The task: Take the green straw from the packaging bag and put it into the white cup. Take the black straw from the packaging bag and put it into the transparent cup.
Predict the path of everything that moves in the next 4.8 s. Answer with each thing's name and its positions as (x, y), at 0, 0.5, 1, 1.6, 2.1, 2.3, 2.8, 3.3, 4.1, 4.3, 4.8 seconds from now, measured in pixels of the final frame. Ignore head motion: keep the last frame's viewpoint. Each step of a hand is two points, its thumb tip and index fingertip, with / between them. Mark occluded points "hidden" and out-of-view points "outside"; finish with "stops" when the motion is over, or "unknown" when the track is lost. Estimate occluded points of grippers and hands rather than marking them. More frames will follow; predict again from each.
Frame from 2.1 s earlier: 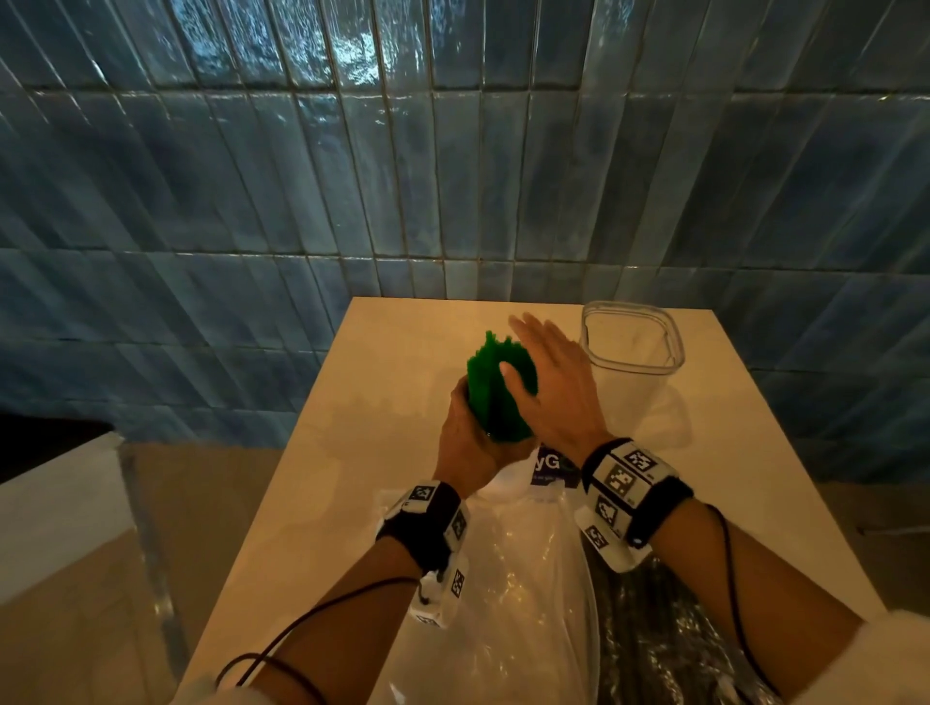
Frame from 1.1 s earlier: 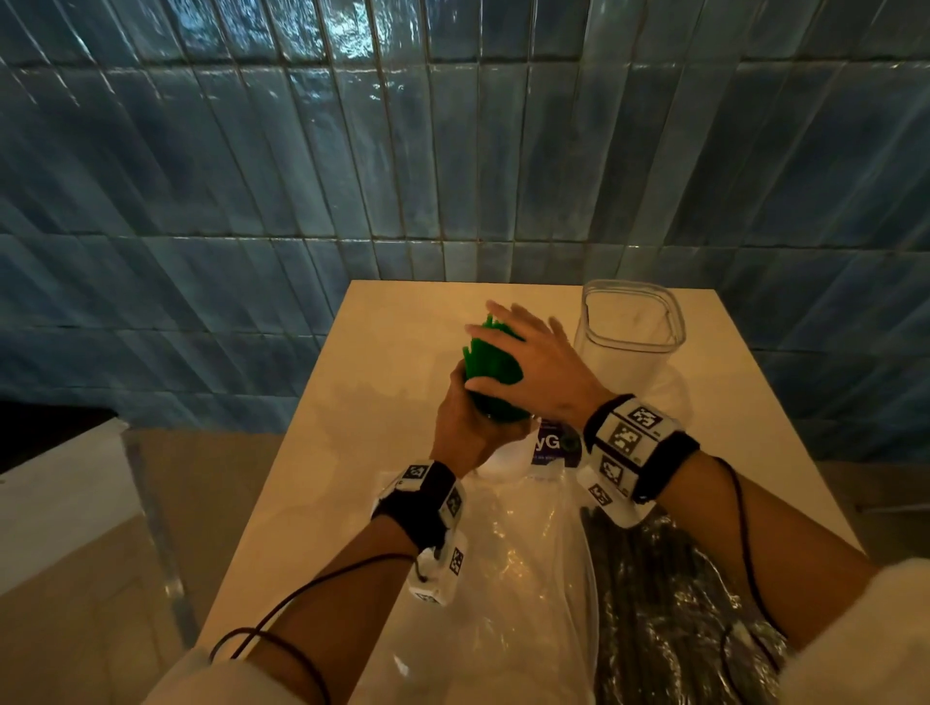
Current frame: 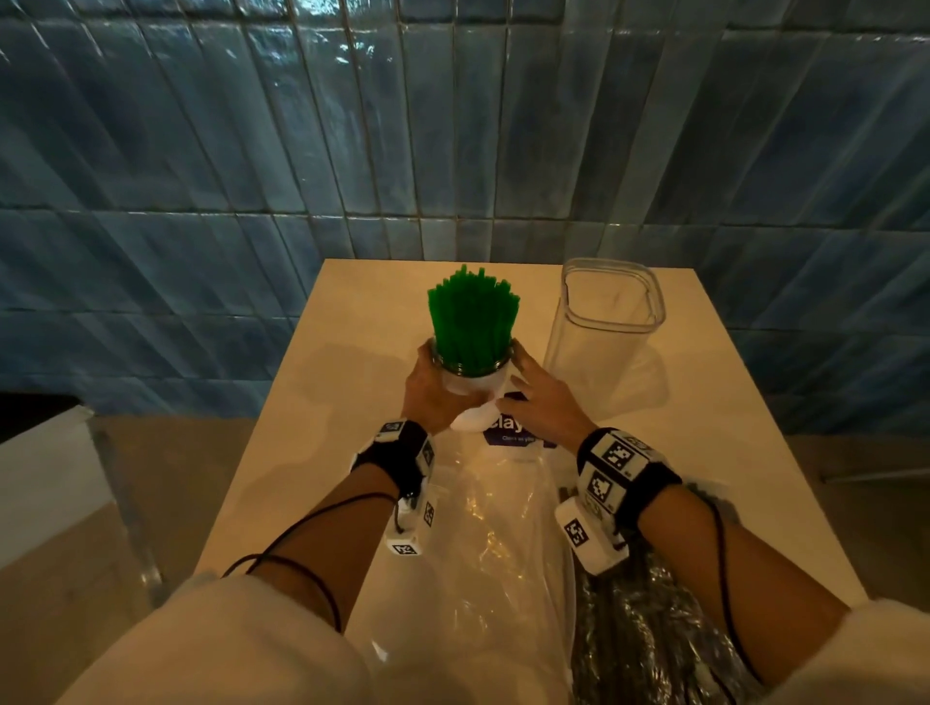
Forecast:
empty clear plastic bag: (472, 560) (444, 599) (430, 573) (376, 571) (408, 571) (416, 594) (347, 620) stops
plastic bag of black straws: (654, 618) (654, 618) (654, 618) (654, 618) (654, 618) (654, 618) outside outside hidden hidden outside
left hand: (491, 393)/(437, 339) (373, 478)/(381, 468) (332, 496)/(336, 508) outside/(482, 619) outside/(485, 625) outside/(510, 585) (580, 541)/(541, 477) (587, 466)/(587, 475) (517, 463)/(534, 476) (512, 471)/(530, 483) (579, 499)/(570, 494)
right hand: (492, 400)/(513, 338) (515, 479)/(522, 479) (529, 527)/(536, 505) (442, 488)/(448, 461) (510, 463)/(521, 478) (545, 455)/(538, 455) (634, 478)/(631, 477) (605, 475)/(594, 461) (667, 465)/(663, 463) (713, 464)/(712, 463) (672, 540)/(660, 530)

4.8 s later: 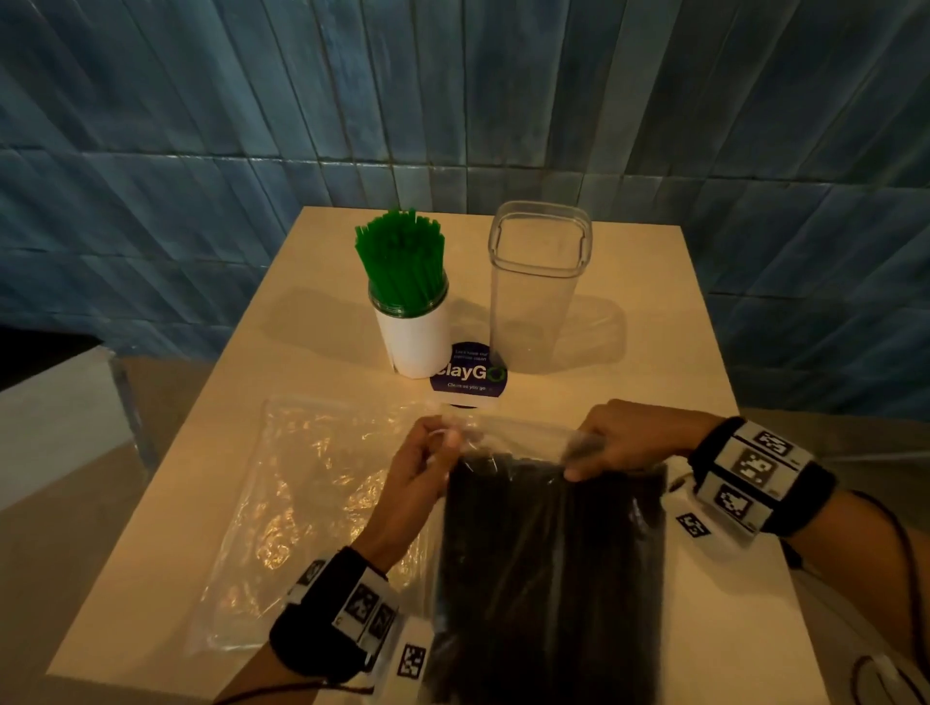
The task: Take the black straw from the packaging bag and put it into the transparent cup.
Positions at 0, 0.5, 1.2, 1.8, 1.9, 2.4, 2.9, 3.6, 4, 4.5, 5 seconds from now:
plastic bag of black straws: (549, 574) (483, 492) (397, 493) (406, 494) (405, 494) (402, 492) (404, 487) (396, 483) (397, 486) (396, 488) (396, 456)
bunch of black straws: hidden hidden hidden hidden hidden hidden hidden hidden (497, 475) (610, 424) (574, 380)
left hand: (464, 431)/(467, 428) (415, 413)/(411, 387) (563, 511)/(481, 434) (492, 468)/(498, 472) (481, 461)/(490, 449) (469, 480)/(482, 482) (477, 486)/(479, 499) (479, 483)/(478, 496) (484, 487)/(480, 504) (522, 482)/(490, 405) (540, 401)/(523, 384)
right hand: (564, 478)/(561, 471) (585, 388)/(563, 405) (531, 442)/(510, 459) (512, 499)/(502, 480) (513, 504)/(506, 488) (538, 514)/(550, 495) (484, 488)/(482, 482) (469, 482)/(473, 478) (504, 497)/(499, 478) (663, 420)/(646, 410) (590, 379)/(585, 355)

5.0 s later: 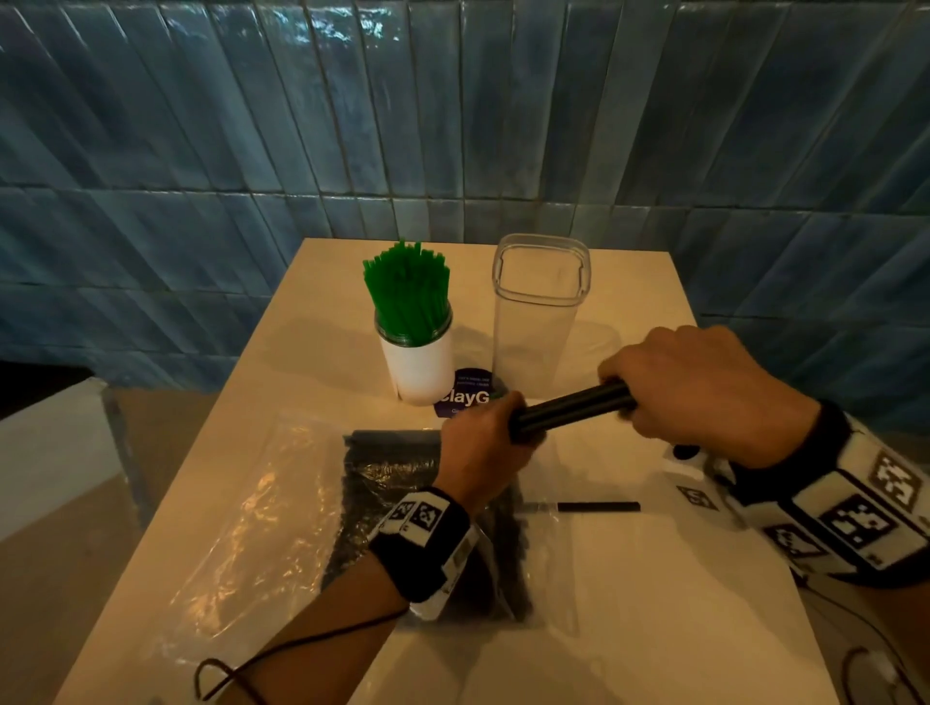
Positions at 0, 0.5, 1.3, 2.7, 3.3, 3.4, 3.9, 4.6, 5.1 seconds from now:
plastic bag of black straws: (414, 487) (414, 487) (414, 487) (417, 512) (413, 511) (412, 511) (413, 512) (418, 508) (470, 509)
bunch of black straws: (581, 406) (572, 330) (548, 329) (531, 333) stops
single black straw: (574, 507) (574, 507) (574, 507) (636, 484) (565, 481) (559, 478) (560, 481) (674, 471) hidden
bunch of black straws: hidden hidden hidden hidden (502, 518) (502, 517) (500, 525) (652, 452) (534, 435)
left hand: (548, 427)/(530, 410) (557, 392)/(552, 400) (510, 314)/(503, 310) (492, 511)/(481, 532) (493, 516)/(479, 508) (496, 521)/(484, 516) (491, 530)/(478, 538) (502, 533)/(482, 541) (472, 416)/(453, 415)
right hand: (599, 405)/(592, 382) (581, 261)/(591, 257) (531, 261)/(539, 284) (635, 481)/(630, 473) (502, 536)/(487, 501) (503, 536)/(492, 507) (505, 541)/(499, 520) (718, 452)/(694, 430) (581, 438)/(569, 417)

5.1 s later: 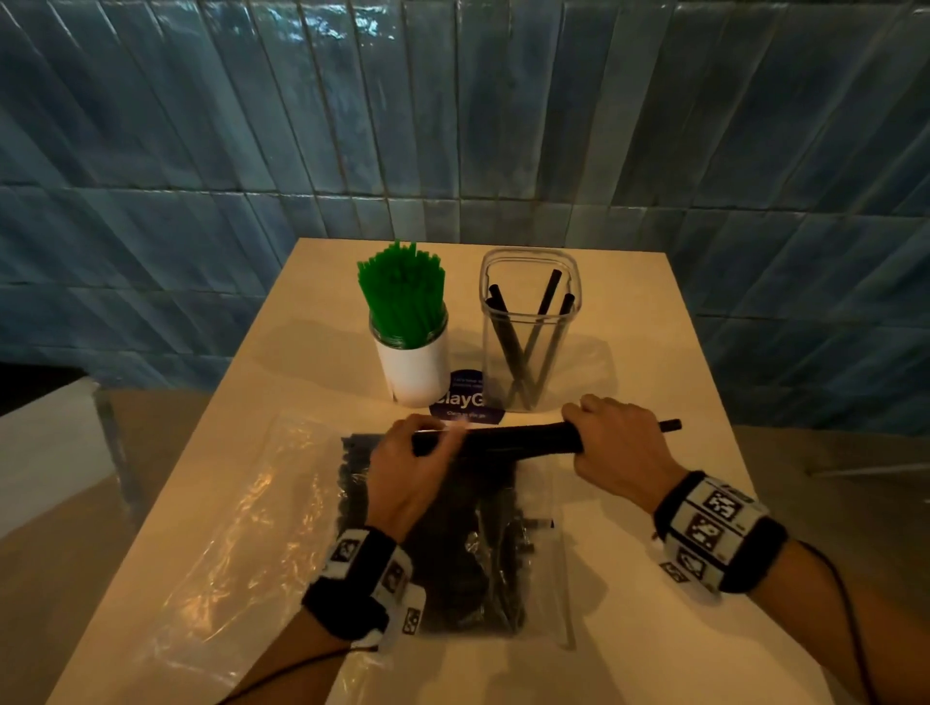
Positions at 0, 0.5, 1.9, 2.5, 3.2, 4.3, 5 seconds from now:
tall transparent container: (527, 330) (527, 330) (527, 330) (541, 349) (552, 363) (541, 362) (533, 364)
bunch of black straws: (530, 439) (507, 445) (612, 363) (620, 270) (536, 399) (523, 391) (516, 401)
left hand: (467, 420)/(448, 419) (473, 431)/(388, 399) (600, 438)/(569, 364) (528, 392)/(508, 352) (537, 436)/(518, 394) (535, 423)/(492, 356) (528, 418)/(499, 365)
right hand: (578, 441)/(565, 420) (527, 458)/(519, 424) (651, 266)/(658, 279) (651, 186)/(672, 198) (509, 430)/(505, 393) (495, 400)/(508, 389) (511, 369)/(510, 372)

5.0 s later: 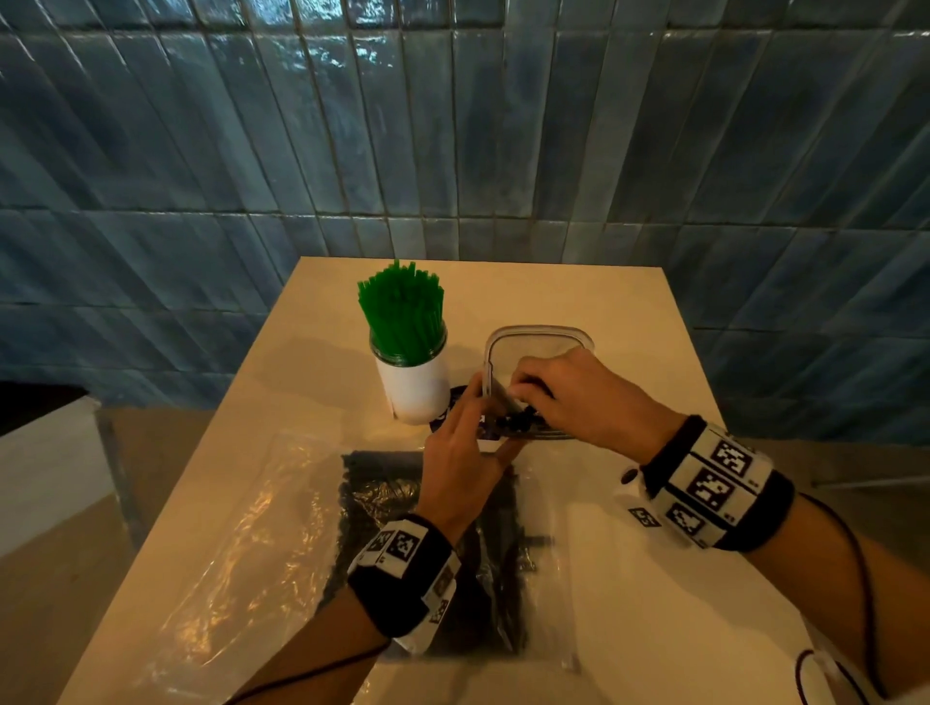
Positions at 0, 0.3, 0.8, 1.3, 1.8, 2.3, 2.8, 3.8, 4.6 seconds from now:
plastic bag of black straws: (468, 560) (468, 560) (468, 560) (468, 560) (417, 542) (410, 546) (409, 542) (413, 541) (467, 562)
tall transparent container: (532, 381) (543, 375) (519, 358) stops
bunch of black straws: (516, 417) (495, 422) (529, 376) stops
bunch of black straws: hidden hidden hidden hidden hidden hidden hidden (581, 513) (558, 426)
left hand: (527, 435)/(498, 382) (527, 438)/(492, 384) (501, 366)/(483, 340) (549, 533)/(503, 499) (514, 529)/(501, 545) (504, 519)/(495, 541) (510, 521)/(500, 543) (504, 536)/(490, 539) (557, 460)/(550, 465)
right hand: (509, 386)/(509, 389) (498, 408)/(508, 414) (485, 371)/(507, 365) (565, 411)/(560, 393) (551, 546)/(523, 526) (505, 544)/(498, 533) (493, 534)/(488, 521) (643, 497)/(625, 483) (554, 338)/(546, 349)

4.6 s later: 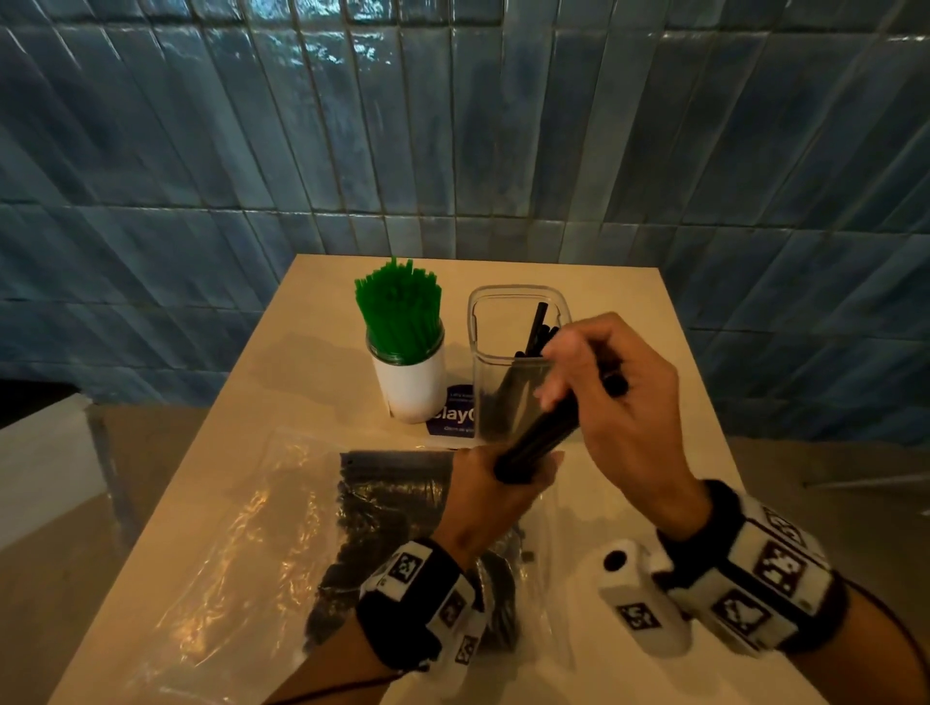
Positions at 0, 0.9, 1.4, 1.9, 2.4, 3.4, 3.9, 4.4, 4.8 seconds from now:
tall transparent container: (513, 363) (513, 363) (519, 359) (521, 385) (529, 417) (520, 396) (517, 359) stops
bunch of black straws: (555, 424) (638, 311) (619, 214) (538, 403) (519, 453) (524, 435) (521, 375) stops
left hand: (554, 459)/(547, 464) (530, 364)/(573, 371) (533, 383)/(490, 330) (521, 450)/(492, 390) (514, 498)/(498, 440) (520, 457)/(487, 409) (518, 377)/(480, 331) (507, 391)/(482, 338) (553, 571)/(491, 513)
right hand: (553, 336)/(545, 348) (742, 139)/(751, 143) (708, 87)/(718, 82) (516, 385)/(520, 388) (512, 419)/(513, 378) (496, 446)/(522, 430) (496, 350)/(507, 356) (506, 344)/(505, 307) (567, 530)/(561, 508)

